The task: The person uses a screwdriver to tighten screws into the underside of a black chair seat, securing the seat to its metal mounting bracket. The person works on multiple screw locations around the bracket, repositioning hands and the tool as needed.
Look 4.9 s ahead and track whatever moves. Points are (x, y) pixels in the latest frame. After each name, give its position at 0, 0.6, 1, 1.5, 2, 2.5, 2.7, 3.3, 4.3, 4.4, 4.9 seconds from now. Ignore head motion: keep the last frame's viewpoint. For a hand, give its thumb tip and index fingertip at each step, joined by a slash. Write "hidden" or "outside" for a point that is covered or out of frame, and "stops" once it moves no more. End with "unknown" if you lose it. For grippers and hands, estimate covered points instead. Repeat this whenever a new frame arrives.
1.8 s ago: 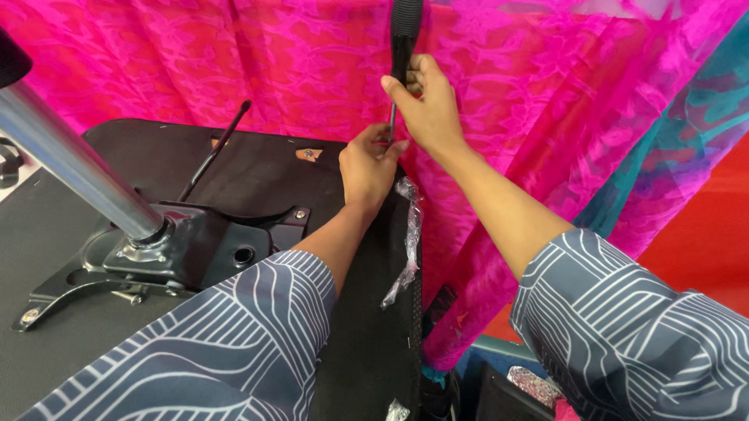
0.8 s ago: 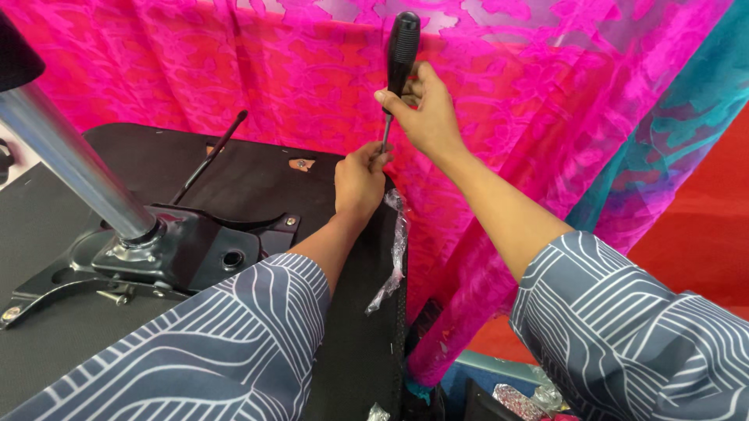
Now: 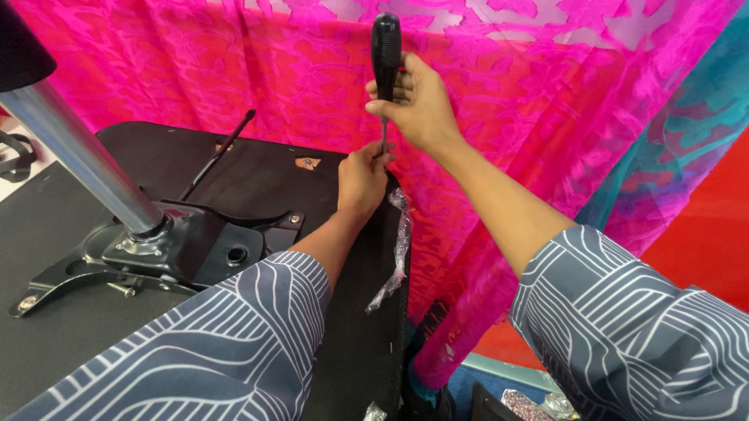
black-handled screwdriver: (385, 80) (392, 82) (390, 77) (405, 79) (376, 78) (370, 80) (369, 81) (374, 79) (407, 81) (408, 81) (396, 84)
right hand: (369, 107)/(379, 65) (380, 108)/(377, 71) (371, 104)/(389, 76) (378, 93)/(383, 75) (362, 104)/(369, 87) (364, 109)/(366, 76) (357, 112)/(370, 82) (361, 111)/(375, 80) (372, 103)/(397, 96) (376, 100)/(390, 84) (369, 110)/(404, 99)

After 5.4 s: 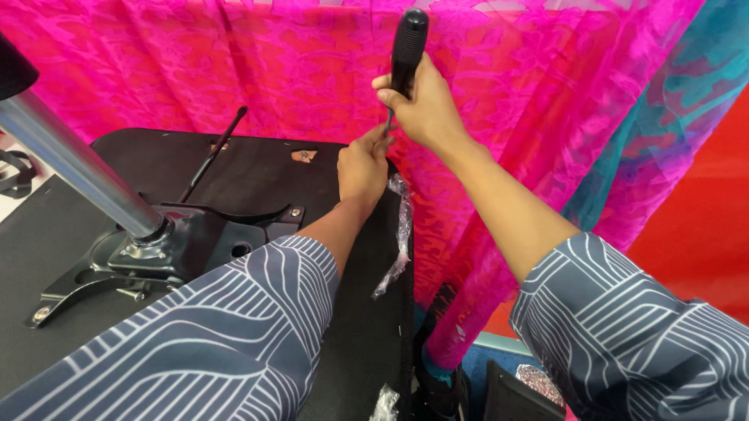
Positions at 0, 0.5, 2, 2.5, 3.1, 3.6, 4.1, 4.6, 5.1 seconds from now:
black-handled screwdriver: (401, 72) (404, 71) (379, 68) (386, 73) (379, 74) (375, 73) (389, 70) (396, 68) (407, 75)
left hand: (383, 139)/(387, 124) (390, 141)/(383, 135) (384, 148)/(383, 136) (386, 144)/(385, 131) (386, 143)/(384, 137) (388, 143)/(378, 136) (390, 141)/(376, 130) (385, 142)/(385, 135) (388, 143)/(385, 138)
right hand: (378, 92)/(392, 62) (376, 91)/(402, 69) (367, 101)/(369, 78) (360, 98)/(382, 73) (359, 100)/(371, 72) (362, 102)/(378, 71) (367, 91)/(382, 59) (382, 92)/(397, 58) (377, 88)/(405, 59)

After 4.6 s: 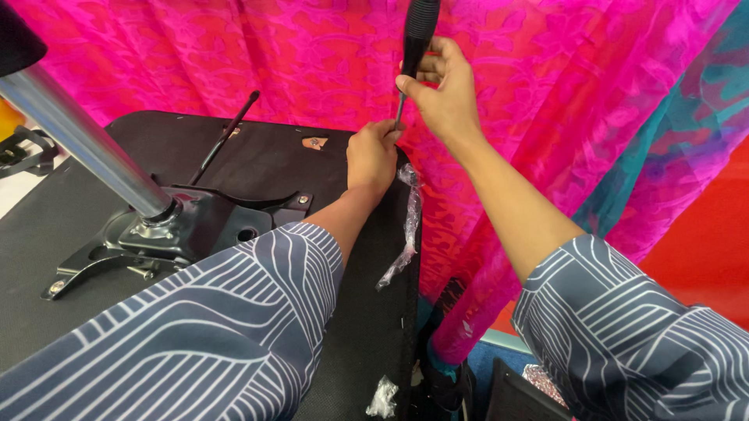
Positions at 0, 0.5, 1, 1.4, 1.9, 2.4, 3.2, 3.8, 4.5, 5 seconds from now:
black-handled screwdriver: (413, 55) (425, 62) (414, 72) (401, 62) (410, 60) (410, 61) (395, 56) (394, 61) (401, 53) (399, 62)
left hand: (398, 131)/(398, 124) (401, 132)/(398, 127) (407, 138)/(389, 130) (396, 131)/(398, 126) (395, 133)/(395, 126) (397, 134)/(392, 128) (393, 133)/(394, 129) (392, 134)/(394, 125) (383, 134)/(392, 119) (392, 134)/(394, 124)
right hand: (398, 78)/(416, 43) (393, 75)/(423, 45) (382, 96)/(410, 71) (390, 88)/(400, 45) (387, 91)/(397, 54) (394, 89)/(410, 56) (381, 82)/(396, 46) (394, 85)/(396, 35) (376, 70)/(377, 36) (369, 30)/(395, 51)

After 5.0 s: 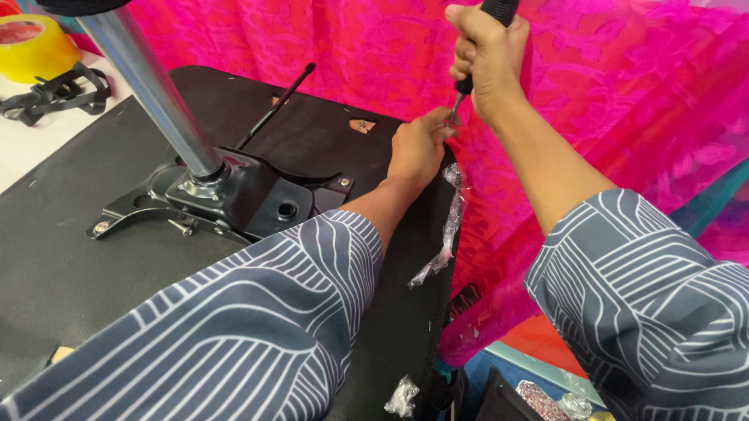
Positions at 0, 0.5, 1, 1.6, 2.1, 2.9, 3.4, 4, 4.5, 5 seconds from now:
black-handled screwdriver: (477, 53) (475, 56) (515, 80) (470, 56) (479, 50) (470, 59) (476, 58) (463, 51) (470, 55) (496, 68)
left hand: (450, 128)/(453, 118) (444, 129)/(452, 115) (453, 132)/(460, 130) (448, 128)/(454, 126) (451, 125)/(456, 124) (451, 130)/(452, 132) (450, 132)/(455, 132) (445, 129)/(448, 130) (450, 129)/(455, 129) (470, 142)/(467, 145)
right hand: (456, 13)/(480, 40) (447, 8)/(466, 34) (500, 104)/(499, 42) (462, 76)/(474, 32) (467, 67)/(486, 33) (439, 30)/(441, 16) (451, 14)/(472, 47) (428, 39)/(456, 48) (447, 19)/(472, 43) (451, 61)/(479, 84)

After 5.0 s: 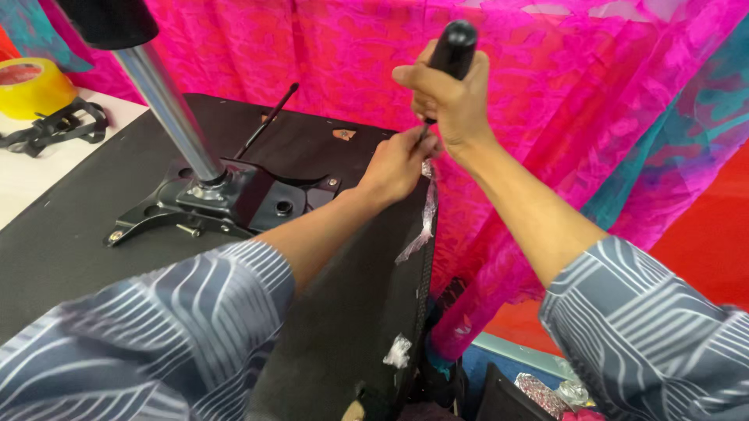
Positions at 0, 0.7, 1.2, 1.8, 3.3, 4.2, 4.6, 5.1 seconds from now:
black-handled screwdriver: (445, 77) (133, 151) outside outside outside outside outside outside
left hand: (434, 140)/(433, 143) (209, 264)/(233, 257) (53, 294)/(81, 272) (24, 319)/(58, 303) outside outside/(5, 364) outside outside/(25, 347)
right hand: (406, 74)/(429, 89) outside/(36, 193) outside outside outside outside outside outside

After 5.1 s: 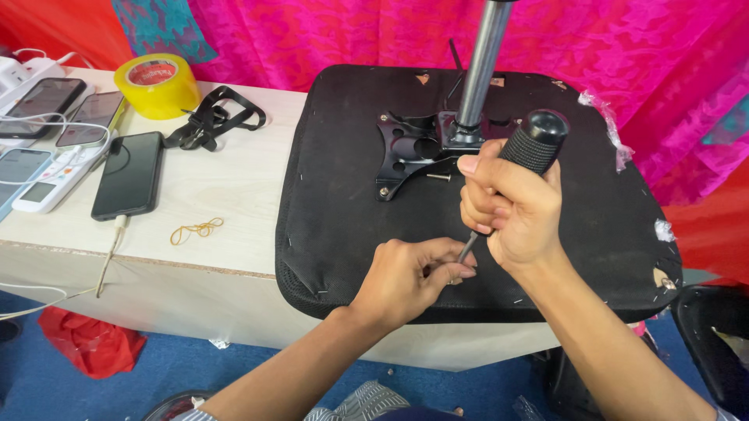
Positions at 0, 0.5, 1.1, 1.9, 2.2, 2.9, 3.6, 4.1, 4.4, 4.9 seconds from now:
black-handled screwdriver: (515, 178) (496, 180) (516, 195) (523, 199) (522, 202) (518, 196) (505, 193) (516, 195) (501, 210) (504, 202)
left hand: (464, 268)/(469, 259) (465, 272)/(466, 267) (455, 276)/(459, 274) (454, 280)/(468, 273) (454, 268)/(472, 251) (459, 270)/(475, 264) (458, 267)/(467, 269) (454, 273)/(471, 247) (452, 265)/(466, 261) (460, 270)/(469, 263)
right hand: (476, 162)/(494, 185) (497, 211)/(507, 205) (484, 188)/(511, 204) (519, 157)/(516, 187) (500, 180)/(506, 202) (482, 184)/(493, 205) (451, 186)/(466, 184) (481, 174)/(501, 201) (444, 186)/(461, 202) (469, 178)/(468, 230)

